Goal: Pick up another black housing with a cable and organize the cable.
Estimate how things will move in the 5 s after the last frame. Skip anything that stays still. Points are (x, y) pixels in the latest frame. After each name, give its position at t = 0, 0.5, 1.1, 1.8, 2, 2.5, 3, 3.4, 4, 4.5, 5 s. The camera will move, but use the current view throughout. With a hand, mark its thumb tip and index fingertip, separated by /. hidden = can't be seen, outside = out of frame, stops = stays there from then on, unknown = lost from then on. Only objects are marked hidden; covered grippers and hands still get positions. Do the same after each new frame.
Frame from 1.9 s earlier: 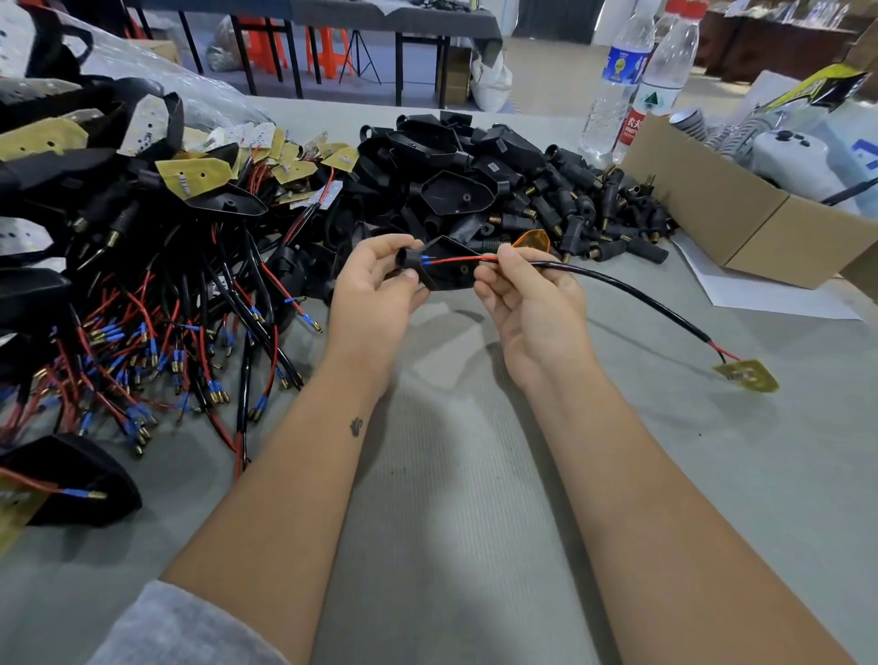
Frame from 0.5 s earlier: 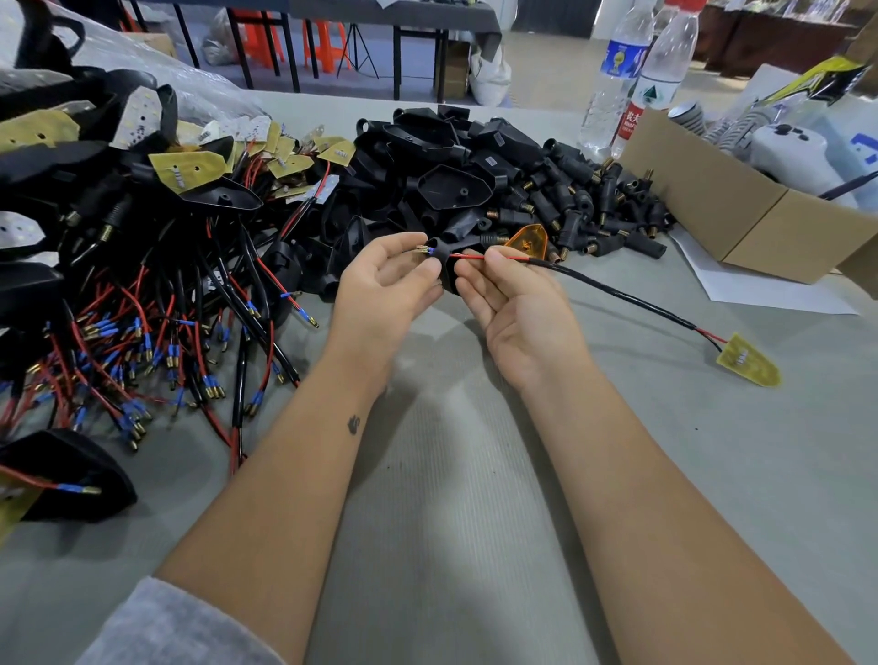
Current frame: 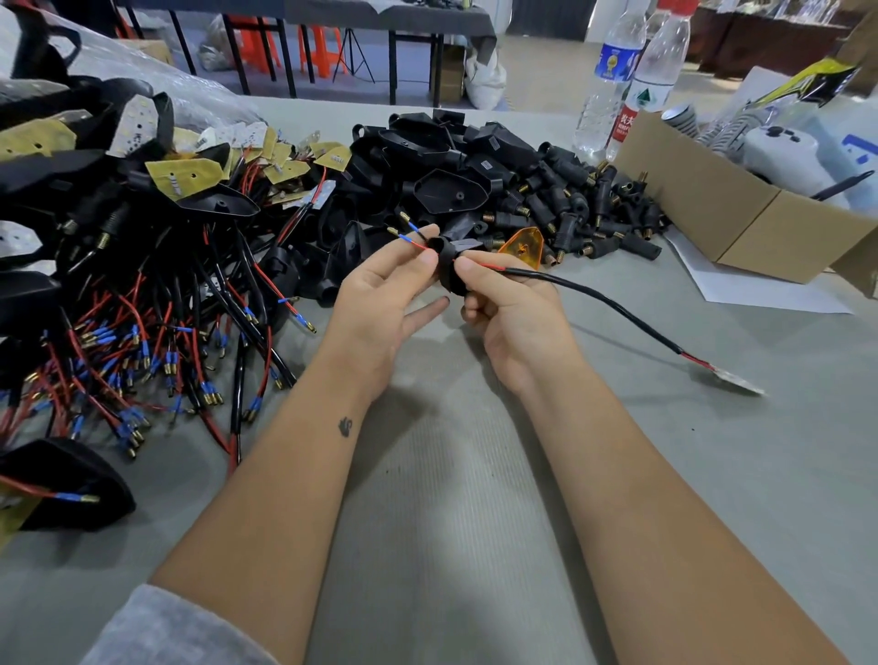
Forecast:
black plastic lamp housing: (453, 265) (429, 260) (447, 263) (437, 252) (441, 258) (407, 244) (422, 256) (446, 261) (439, 264) (445, 263) (436, 286)
black cable with LED board: (579, 288) (498, 260) (496, 269) (384, 243) (365, 236) (295, 242) (310, 246) (284, 238) (262, 223) (274, 238) (277, 220)
left hand: (430, 255)/(443, 232) (358, 235)/(379, 231) (410, 254)/(437, 237) (391, 242)/(407, 232) (403, 238)/(422, 231) (333, 231)/(355, 231) (360, 240)/(382, 238) (400, 248)/(421, 236) (383, 243)/(406, 239) (424, 258)/(418, 231) (375, 235)/(414, 241)
right hand: (454, 268)/(459, 258) (497, 244)/(495, 256) (455, 263)/(459, 258) (467, 255)/(457, 254) (455, 259)/(448, 266) (504, 264)/(525, 257) (501, 268)/(494, 270) (473, 265)/(482, 260) (463, 262)/(465, 267) (469, 261)/(472, 265) (446, 278)/(485, 255)

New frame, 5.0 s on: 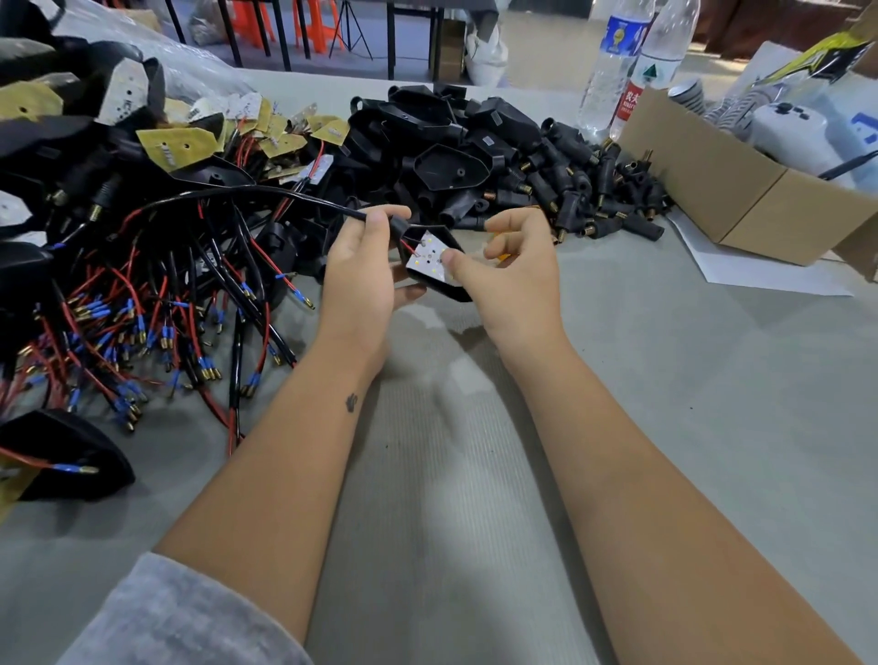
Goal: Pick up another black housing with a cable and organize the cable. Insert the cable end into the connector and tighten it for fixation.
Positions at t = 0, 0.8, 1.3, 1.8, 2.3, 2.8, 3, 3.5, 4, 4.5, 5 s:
black plastic lamp housing: (436, 262) (479, 376) (460, 367) (468, 434) (496, 461) (509, 477) (509, 476) (527, 505) (534, 527) (536, 528) (538, 539)
black cable with LED board: (274, 191) (475, 255) (487, 247) (405, 293) (406, 302) (409, 308) (408, 309) (417, 360) (420, 373) (422, 385) (418, 386)
black cylindrical connector: hidden hidden hidden hidden hidden hidden hidden hidden (552, 234) (568, 205) (490, 218)
left hand: (375, 209)/(414, 215) (490, 282)/(505, 328) (492, 283)/(503, 326) (334, 210)/(382, 217) (332, 205)/(362, 199) (356, 183)/(377, 181) (367, 185)/(390, 184) (401, 245)/(427, 233) (417, 240)/(434, 241) (427, 238)/(435, 241) (439, 228)/(452, 241)
right hand: (447, 254)/(486, 230) (464, 230)/(443, 240) (481, 227)/(469, 240) (399, 313)/(415, 327) (401, 316)/(412, 331) (437, 223)/(379, 275) (441, 226)/(391, 276) (565, 249)/(549, 229) (554, 241)/(553, 226) (588, 222)/(572, 233) (516, 210)/(488, 218)

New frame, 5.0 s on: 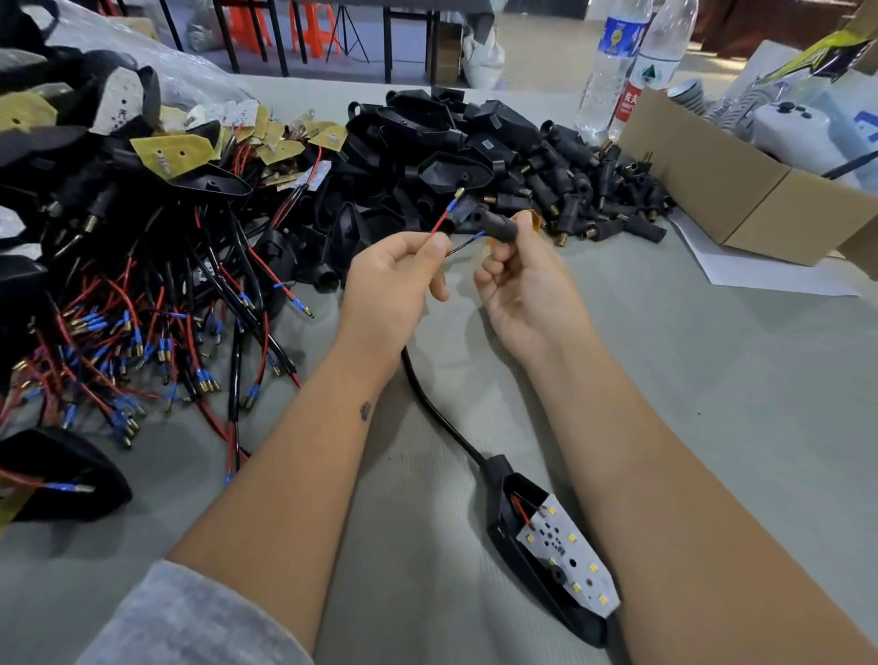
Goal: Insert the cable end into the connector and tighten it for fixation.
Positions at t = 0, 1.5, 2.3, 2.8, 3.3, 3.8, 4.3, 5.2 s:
black plastic lamp housing: (545, 551) (542, 548) (543, 548) (544, 547) (542, 552) (539, 551) (540, 553) (539, 570)
black cable with LED board: (420, 395) (414, 397) (415, 401) (413, 401) (416, 401) (418, 385) (420, 386) (434, 382)
black cylindrical connector: (491, 224) (493, 233) (506, 236) (514, 239) (474, 249) (441, 251) (452, 255) (460, 251)
left hand: (439, 235)/(453, 248) (424, 251)/(435, 246) (436, 255)/(442, 256) (440, 256)/(446, 258) (437, 251)/(442, 258) (402, 251)/(418, 239) (427, 257)/(435, 246) (440, 256)/(445, 246)
right hand: (517, 215)/(489, 223) (491, 244)/(496, 222) (507, 212)/(504, 230) (517, 210)/(509, 228) (487, 219)/(463, 240) (448, 247)/(457, 263) (490, 221)/(460, 230) (491, 223)/(458, 225)

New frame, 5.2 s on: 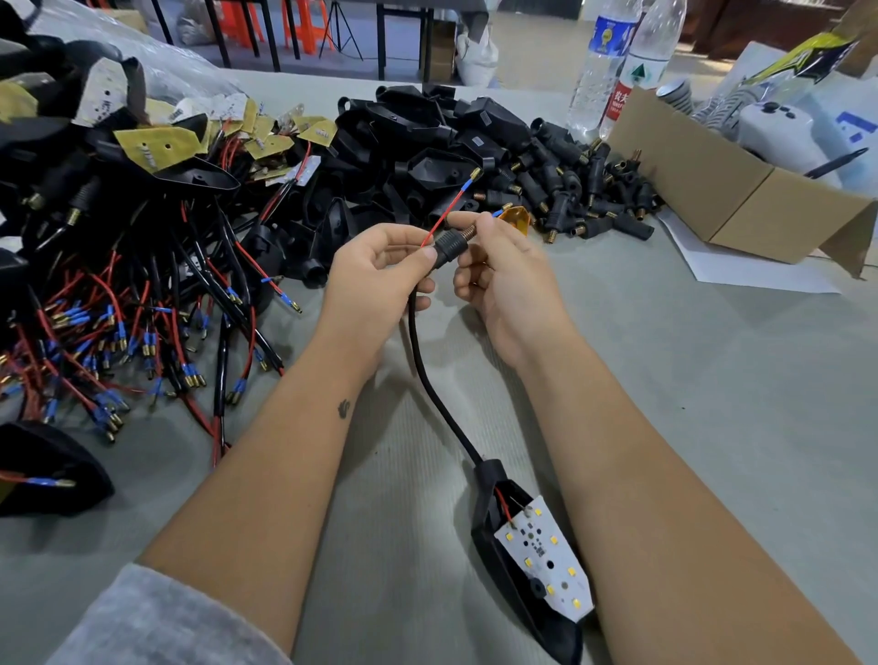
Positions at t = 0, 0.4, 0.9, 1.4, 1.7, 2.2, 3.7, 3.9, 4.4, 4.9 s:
black plastic lamp housing: (525, 562) (522, 563) (515, 557) (508, 538) (508, 540) (511, 552) stops
black cable with LED board: (423, 377) (433, 377) (457, 367) (458, 362) (462, 363) (467, 370) (462, 368) stops
black cylindrical connector: (449, 247) (446, 252) (463, 237) stops
left hand: (428, 251)/(433, 242) (409, 239)/(414, 234) (348, 197)/(376, 200) (369, 208)/(402, 194) (400, 217)/(415, 224) (412, 247)/(435, 239) (402, 244)/(423, 237) (405, 247)/(424, 242) (425, 250)/(432, 240) (420, 245)/(435, 239)
right hand: (479, 219)/(446, 221) (479, 223)/(457, 224) (498, 223)/(478, 222) (509, 224)/(490, 222) (506, 224)/(486, 222) stops

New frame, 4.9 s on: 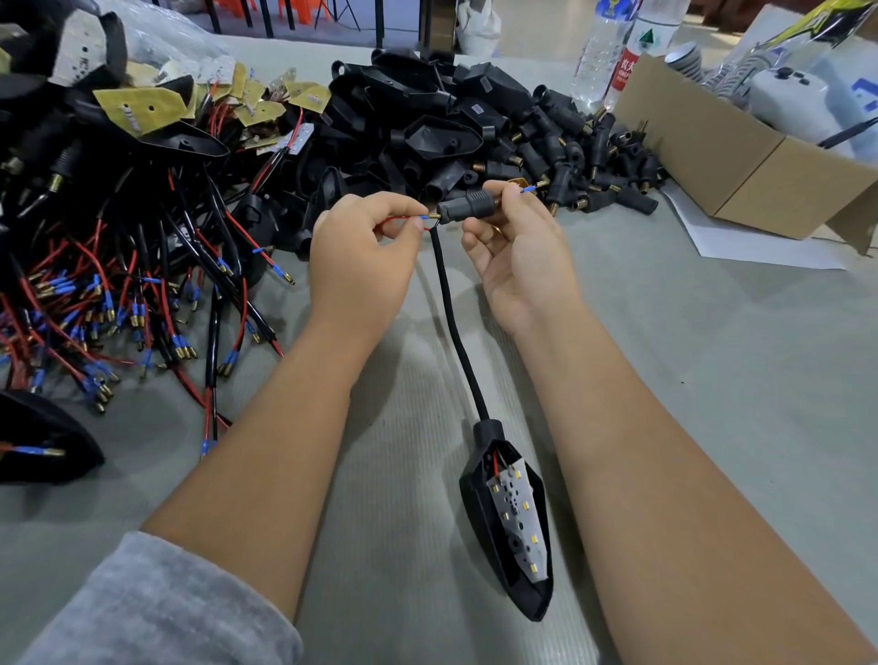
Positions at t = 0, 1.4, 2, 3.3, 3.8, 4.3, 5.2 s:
right hand: (502, 191)/(480, 191) (486, 183)/(478, 183) (497, 178)/(475, 186) (487, 182)/(468, 190) stops

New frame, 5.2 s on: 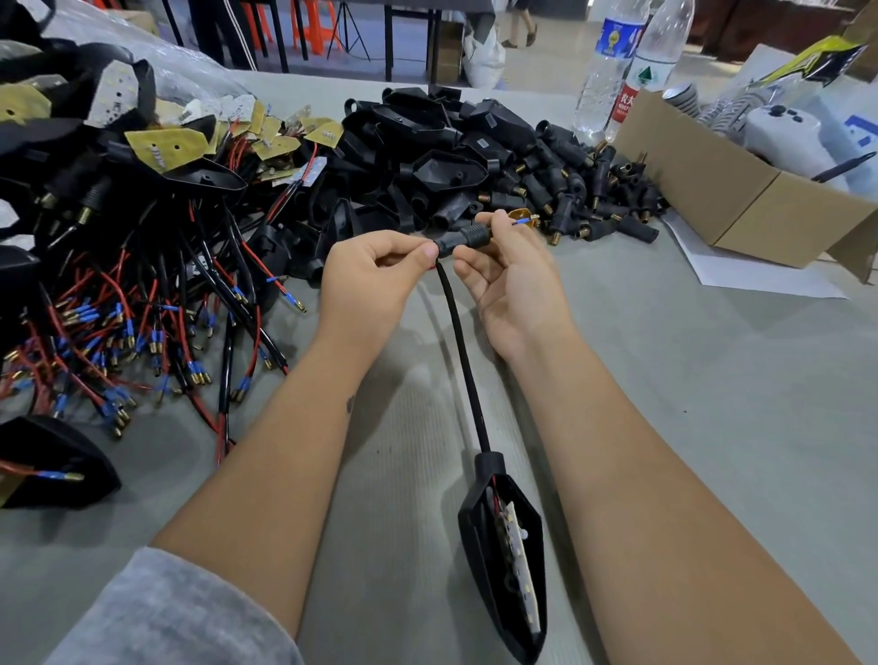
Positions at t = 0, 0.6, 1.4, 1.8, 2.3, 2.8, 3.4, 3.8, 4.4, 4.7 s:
black plastic lamp housing: (502, 557) (497, 549) (498, 550) (495, 549) (492, 545) (501, 551) (497, 542) (498, 546) (386, 510) (368, 504)
black cable with LED board: (465, 367) (454, 362) (461, 361) (462, 361) (441, 361) (453, 367) (433, 366) (440, 368) (383, 362) (380, 352)
left hand: (431, 243)/(440, 243) (414, 240)/(429, 241) (422, 241)/(427, 248) (429, 249)/(440, 246) (417, 243)/(422, 238) (426, 247)/(437, 244) (431, 261)/(438, 252) (436, 260)/(441, 271) (416, 256)/(435, 249) (424, 249)/(436, 249)
right hand: (492, 216)/(476, 222) (503, 221)/(476, 222) (488, 217)/(476, 220) (468, 227)/(478, 227) (464, 224)/(469, 228) (465, 219)/(478, 236) (463, 218)/(477, 231) (500, 206)/(464, 225) (520, 213)/(487, 207) (537, 215)/(498, 219)

